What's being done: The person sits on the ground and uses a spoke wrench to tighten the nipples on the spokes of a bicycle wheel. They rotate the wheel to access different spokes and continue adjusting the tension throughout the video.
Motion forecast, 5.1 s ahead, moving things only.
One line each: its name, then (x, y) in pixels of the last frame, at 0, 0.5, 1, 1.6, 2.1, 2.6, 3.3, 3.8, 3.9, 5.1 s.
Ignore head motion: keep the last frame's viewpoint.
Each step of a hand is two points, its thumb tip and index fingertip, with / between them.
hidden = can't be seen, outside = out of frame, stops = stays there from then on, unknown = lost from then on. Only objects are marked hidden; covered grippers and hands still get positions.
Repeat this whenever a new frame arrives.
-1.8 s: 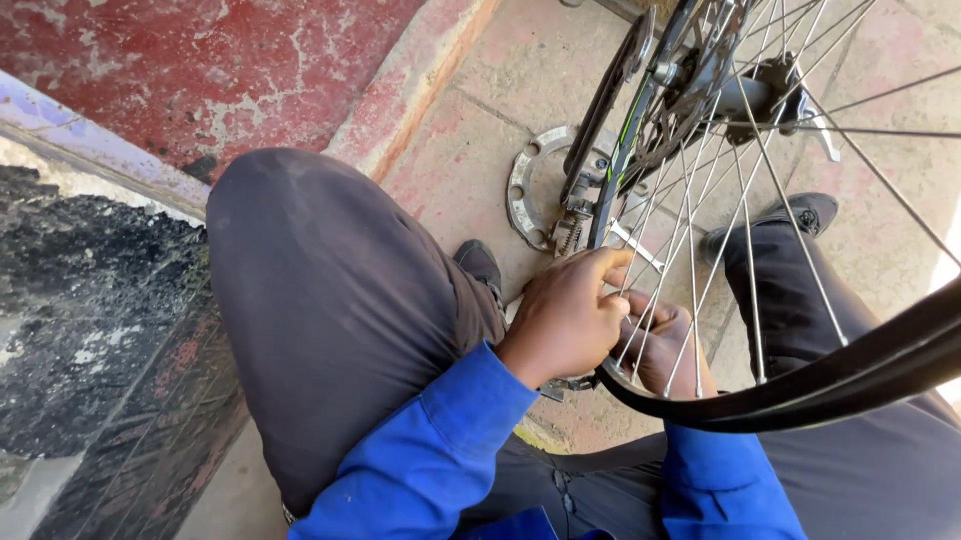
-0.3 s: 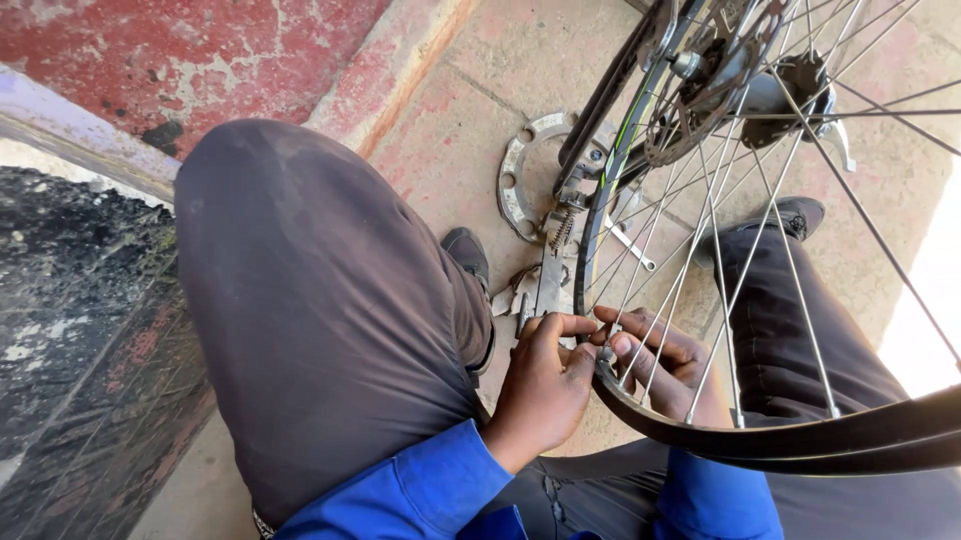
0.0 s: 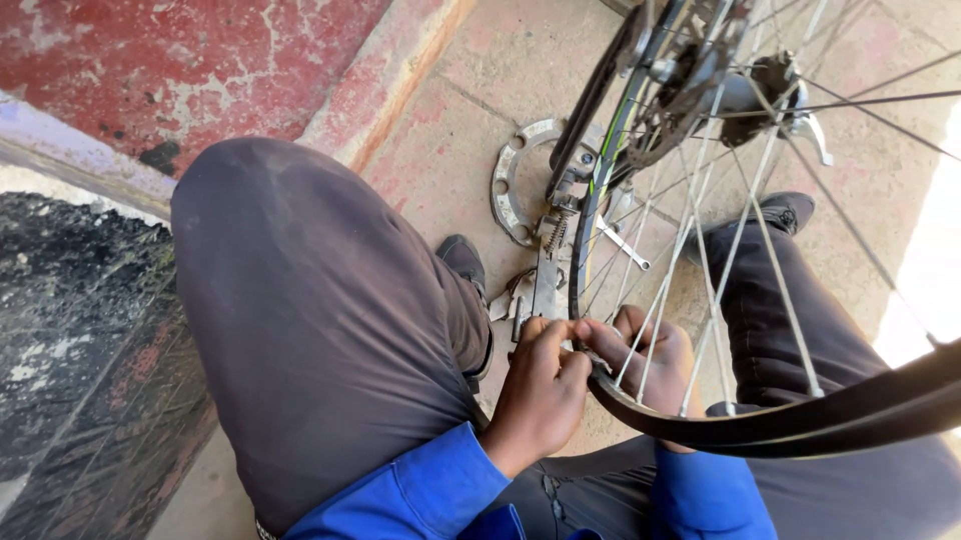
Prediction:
round metal spoke wrench: (595, 357) (607, 351) (611, 348) (608, 346) (606, 345) (607, 348) (613, 352) (606, 366) (615, 358) (607, 341)
left hand: (575, 359)/(580, 344) (595, 352)/(596, 367) (590, 348)/(600, 367) (571, 370)/(592, 358) (586, 356)/(584, 354) (583, 357)/(589, 359) (583, 355)/(585, 351) (588, 354)/(588, 357) (599, 347)/(592, 360) (593, 342)/(594, 357)
right hand: (591, 329)/(616, 358) (631, 346)/(636, 280) (626, 364)/(632, 295) (581, 333)/(627, 342) (631, 352)/(616, 311) (623, 350)/(610, 298) (620, 354)/(617, 325) (594, 330)/(613, 293) (629, 341)/(620, 302) (599, 363)/(619, 289)

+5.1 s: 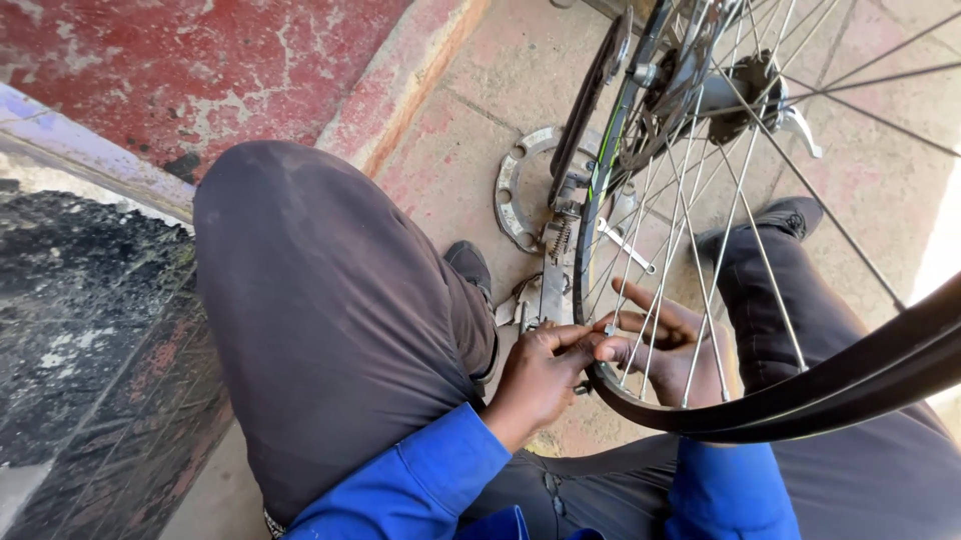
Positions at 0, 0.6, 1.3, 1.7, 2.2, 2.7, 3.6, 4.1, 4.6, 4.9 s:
black-rimmed bicycle wheel: (721, 94) (721, 92) (730, 96) (721, 92) (713, 96) (708, 90) (726, 99) (730, 106) (720, 88) (740, 73)
round metal spoke wrench: (610, 333) (612, 342) hidden hidden (602, 339) (603, 343) (620, 352) hidden hidden hidden
left hand: (596, 334)/(597, 349) (587, 341)/(599, 329) (568, 340)/(592, 328) (577, 336)/(575, 320) (581, 331)/(589, 327) (577, 312)/(598, 309) (653, 328)/(642, 312) (635, 303)/(632, 296) (620, 295)/(618, 293) (654, 290)/(651, 258)
right hand: (602, 354)/(621, 283) (641, 348)/(619, 310) (581, 324)/(606, 349) (587, 327)/(604, 281) (624, 355)/(614, 291) (605, 346)/(619, 335) (619, 340)/(637, 335) (633, 342)/(648, 338) (588, 318)/(597, 314) (582, 321)/(592, 317)

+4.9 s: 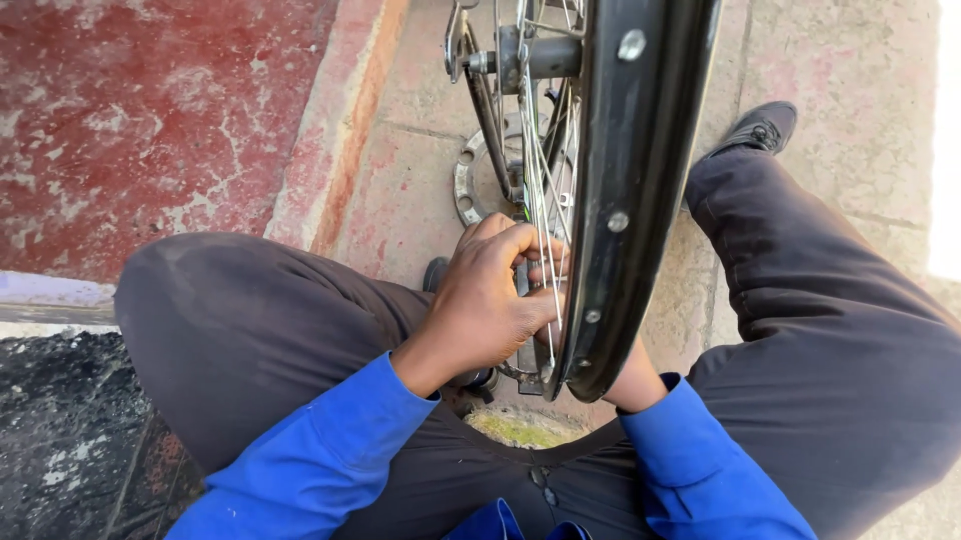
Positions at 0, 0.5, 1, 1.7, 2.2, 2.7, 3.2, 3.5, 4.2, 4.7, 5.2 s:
black-rimmed bicycle wheel: (563, 60) (560, 63) (569, 62) (563, 68) (570, 71) (559, 71) (561, 71) (570, 74) (565, 78) (571, 78) (564, 81)
left hand: (552, 299)/(552, 264) (549, 293)/(554, 257) (561, 294)/(563, 268) (563, 296)/(563, 252) (572, 305)/(572, 261) (567, 300)/(536, 279) (560, 300)/(550, 289) (572, 305)/(570, 280) (556, 276)/(553, 283) (517, 232)/(537, 259) (535, 270)/(542, 267)
right hand: (575, 316)/(585, 309) (571, 319)/(580, 312) (566, 322)/(574, 315) (563, 325)/(570, 318) (561, 328)/(566, 321) (561, 332)/(565, 326) (545, 342)/(551, 334) (541, 350)/(545, 342) (551, 328)/(554, 338) (590, 278)/(577, 297) (542, 331)/(564, 324)

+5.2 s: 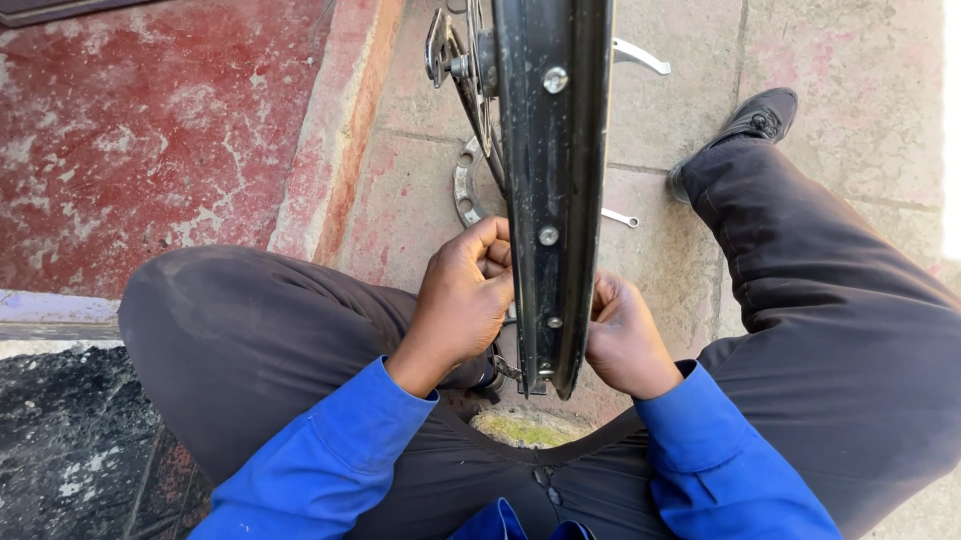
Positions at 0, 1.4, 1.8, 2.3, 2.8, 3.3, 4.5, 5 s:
black-rimmed bicycle wheel: (544, 67) (509, 76) (499, 77) (490, 83) (494, 76) (523, 75) (530, 65) (532, 72)
left hand: (525, 261)/(532, 257) (528, 280)/(535, 260) (524, 276)/(528, 261) (521, 276)/(528, 261) (519, 279)/(524, 264) (529, 280)/(537, 271) (545, 285)/(540, 279) (541, 281)/(538, 280)
right hand: (535, 322)/(557, 314) (563, 321)/(570, 297) (572, 312)/(590, 294) (566, 319)/(591, 311) (571, 331)/(575, 299) (576, 315)/(580, 295) (551, 334)/(552, 282) (536, 339)/(556, 314)

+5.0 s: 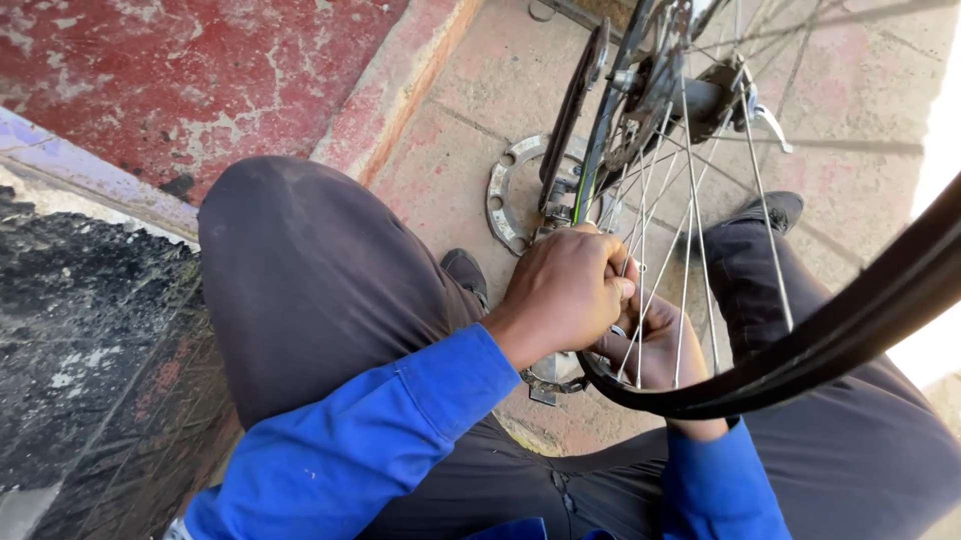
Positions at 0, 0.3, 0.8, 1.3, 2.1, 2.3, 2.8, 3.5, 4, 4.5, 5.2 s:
round metal spoke wrench: (613, 336) (611, 346) (611, 348) (607, 349) (600, 351) (600, 348) (604, 351) (607, 352) (609, 353) (605, 353) (600, 354)
left hand: (626, 289)/(618, 288) (631, 289)/(626, 290) (633, 289)/(625, 288) (625, 295)/(619, 292) (614, 290)/(615, 291) (615, 289)/(617, 292) (617, 287)/(619, 288) (623, 288)/(618, 290) (629, 289)/(624, 293) (636, 294)/(637, 294) (635, 293)/(637, 294)
right hand: (583, 343)/(606, 325) (636, 344)/(616, 326) (639, 348)/(609, 310) (577, 330)/(603, 308) (590, 349)/(595, 327) (613, 337)/(610, 311) (620, 314)/(620, 308) (621, 332)/(621, 322) (622, 330)/(614, 319) (602, 333)/(618, 341) (593, 345)/(607, 326)

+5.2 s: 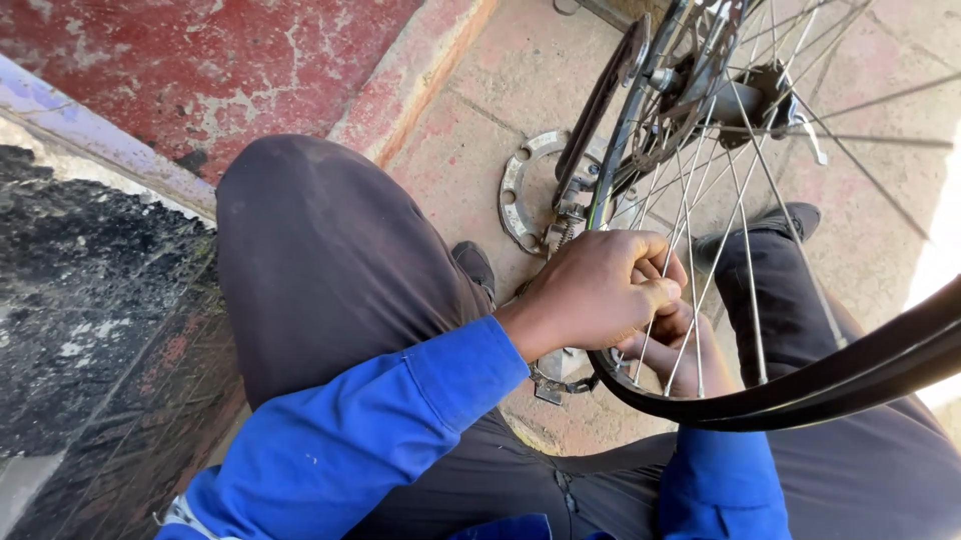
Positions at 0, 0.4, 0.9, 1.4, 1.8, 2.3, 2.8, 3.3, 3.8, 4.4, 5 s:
black-rimmed bicycle wheel: (736, 102) (737, 96) (733, 100) (731, 94) (726, 97) (723, 99) (724, 99) (732, 97) (736, 88) (718, 89) (705, 94)
round metal spoke wrench: (617, 355) (628, 353) (622, 349) (668, 307) (621, 340) (622, 339) (624, 341) (618, 336) (611, 331) hidden hidden
left hand: (665, 296)/(666, 297) (663, 286)/(660, 296) (662, 289)/(661, 291) (618, 273)/(614, 252) (624, 280)/(621, 262) (629, 278)/(627, 264) (631, 279)/(623, 274) (639, 285)/(631, 268) (635, 271)/(640, 258) (645, 275)/(630, 269) (626, 294)/(626, 256)
right hand: (611, 346)/(627, 328) (643, 343)/(624, 325) (621, 347)/(617, 326) (659, 306)/(675, 306) (610, 339)/(613, 321) (616, 337)/(618, 319) (627, 337)/(625, 317) (641, 350)/(614, 312) (632, 346)/(612, 315) (621, 342)/(620, 330) (589, 326)/(615, 339)

